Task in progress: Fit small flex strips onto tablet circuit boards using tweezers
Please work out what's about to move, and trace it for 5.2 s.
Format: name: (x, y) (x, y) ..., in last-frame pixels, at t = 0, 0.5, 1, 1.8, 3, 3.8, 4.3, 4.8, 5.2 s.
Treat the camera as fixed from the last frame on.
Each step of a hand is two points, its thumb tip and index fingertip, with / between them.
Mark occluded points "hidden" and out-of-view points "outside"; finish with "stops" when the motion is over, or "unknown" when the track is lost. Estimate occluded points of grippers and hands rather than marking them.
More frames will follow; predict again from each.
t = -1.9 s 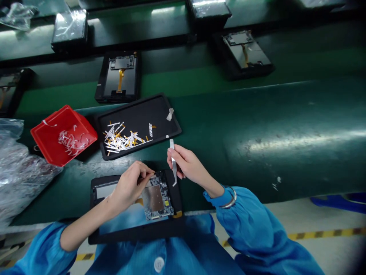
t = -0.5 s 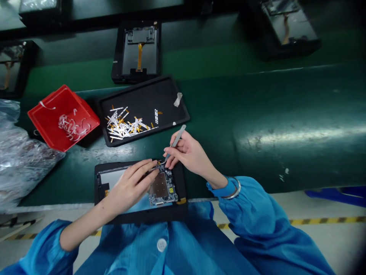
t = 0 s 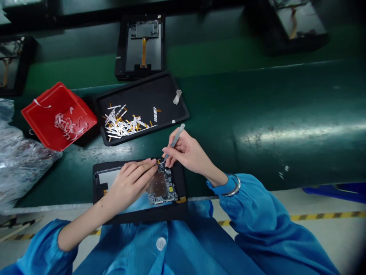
metal tweezers: (173, 143) (176, 144) (200, 200) (194, 212) (176, 218) (174, 215) (176, 210) (180, 208) (181, 209)
left hand: (150, 177)/(158, 168) (145, 180)/(158, 171) (147, 172)/(154, 167) (169, 195)/(165, 200) (169, 196)/(166, 201) (168, 197)/(166, 201) (157, 201)/(167, 205) stops
right hand: (161, 149)/(171, 144) (168, 146)/(177, 147) (183, 198)/(187, 197) (179, 205)/(179, 205) (176, 209)/(172, 207) (172, 213)/(171, 206) (174, 208)/(171, 206) (174, 205)/(171, 206) (173, 204)/(172, 204)

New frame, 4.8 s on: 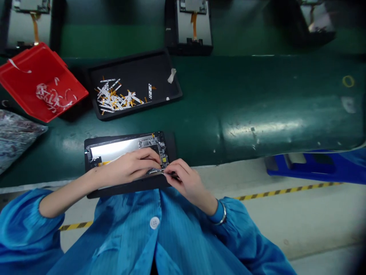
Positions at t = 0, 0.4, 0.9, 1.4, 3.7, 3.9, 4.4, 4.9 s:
metal tweezers: (173, 175) (174, 176) (180, 175) (183, 174) hidden hidden (126, 68) (134, 81)
open tablet with circuit board on black pad: (129, 161) (128, 160) (129, 160) (130, 157) outside stops
open tablet with circuit board on black pad: (192, 23) (192, 23) hidden hidden (97, 101) (116, 166) (108, 169) (108, 169)
small flex strip with orange tab: hidden hidden hidden hidden hidden hidden (108, 77) (111, 88)
left hand: (150, 168)/(161, 172) (151, 169)/(163, 172) (153, 169)/(164, 170) (154, 173)/(166, 172) (67, 44)/(90, 83) (130, 130)/(123, 140) (117, 108)/(123, 113) (109, 89)/(116, 98)
right hand: (167, 173)/(165, 174) (167, 172)/(165, 173) (167, 173)/(170, 170) (169, 174)/(173, 172) (134, 72)/(133, 65) (116, 86)/(111, 84) (105, 76)/(116, 81) (107, 80)/(120, 97)

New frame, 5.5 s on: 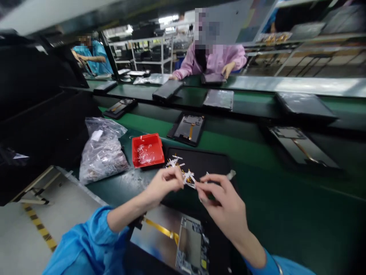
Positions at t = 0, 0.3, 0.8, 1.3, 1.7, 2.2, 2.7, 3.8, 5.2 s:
metal tweezers: (207, 183) (228, 202) hidden hidden hidden (250, 223) (226, 207) (226, 207) outside
open tablet with circuit board on black pad: (172, 243) (172, 243) (172, 236) (173, 237) (171, 239) (171, 233) (170, 235) (168, 233) (166, 225)
small flex strip with orange tab: (192, 183) (203, 193) (194, 212) (190, 207) (193, 211) (201, 216) stops
left hand: (179, 176)/(174, 185) (150, 148)/(146, 151) (180, 197)/(177, 200) (179, 201)/(186, 200) (184, 211)/(190, 213) (188, 212)/(203, 214) (187, 212)/(202, 215) (189, 224)/(199, 222) (202, 264)/(200, 262)
right hand: (201, 188)/(195, 188) (206, 196)/(207, 199) (206, 219)/(198, 217) (205, 218)/(196, 213) (206, 221)/(198, 218) (240, 213)/(229, 215) (214, 209)/(223, 207) (211, 210)/(223, 209) outside

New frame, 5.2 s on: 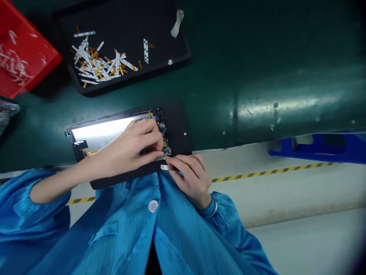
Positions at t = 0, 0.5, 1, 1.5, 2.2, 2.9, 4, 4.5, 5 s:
metal tweezers: (170, 167) (168, 173) (166, 174) (165, 172) (165, 171) (173, 164) outside hidden hidden
left hand: (161, 151)/(158, 152) (161, 150)/(159, 151) (162, 149)/(159, 151) (161, 149)/(159, 151) (159, 150)/(159, 152) (150, 159)/(157, 153) unknown
right hand: (170, 163)/(166, 160) (168, 164)/(163, 166) (168, 163)/(163, 163) (166, 163)/(162, 160) (166, 162)/(162, 159) (168, 156)/(177, 163) outside unknown

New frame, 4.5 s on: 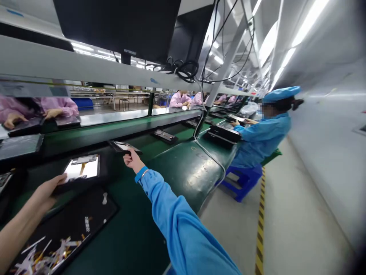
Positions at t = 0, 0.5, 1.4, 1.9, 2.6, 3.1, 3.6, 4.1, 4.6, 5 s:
metal tweezers: hidden hidden hidden hidden (83, 265) (100, 259) (100, 264) (102, 251) (104, 239) (101, 240)
open tablet with circuit board on black pad: (125, 148) (98, 165) outside outside outside outside outside outside outside outside
small flex strip with orange tab: hidden hidden hidden (67, 226) outside outside outside outside (98, 274) (98, 274)
right hand: (124, 146)/(122, 149) (99, 204)/(106, 191) (62, 243)/(59, 242) (66, 234)/(64, 236) outside (87, 274)/outside (89, 274)/outside (102, 270)/outside (98, 230)/(103, 244) (90, 253)/(103, 239)

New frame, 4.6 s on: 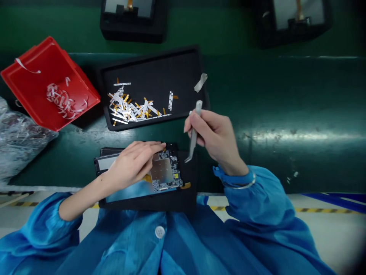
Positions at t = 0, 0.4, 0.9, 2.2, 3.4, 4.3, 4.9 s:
metal tweezers: (194, 132) (184, 127) (185, 125) (213, 202) (201, 200) (183, 206) (185, 206)
open tablet with circuit board on black pad: (143, 176) (144, 176) (144, 175) (138, 168) stops
left hand: (152, 158)/(166, 149) (155, 158)/(166, 149) (161, 147)/(165, 144) (179, 188)/(172, 180) (178, 185)/(175, 182) (174, 181)/(176, 184) (175, 186)/(176, 185)
right hand: (193, 115)/(187, 135) (172, 134)/(182, 126) (172, 131)/(182, 126) (199, 196)/(196, 193) (186, 195)/(187, 193) (183, 200)/(175, 197) (183, 200)/(178, 198)

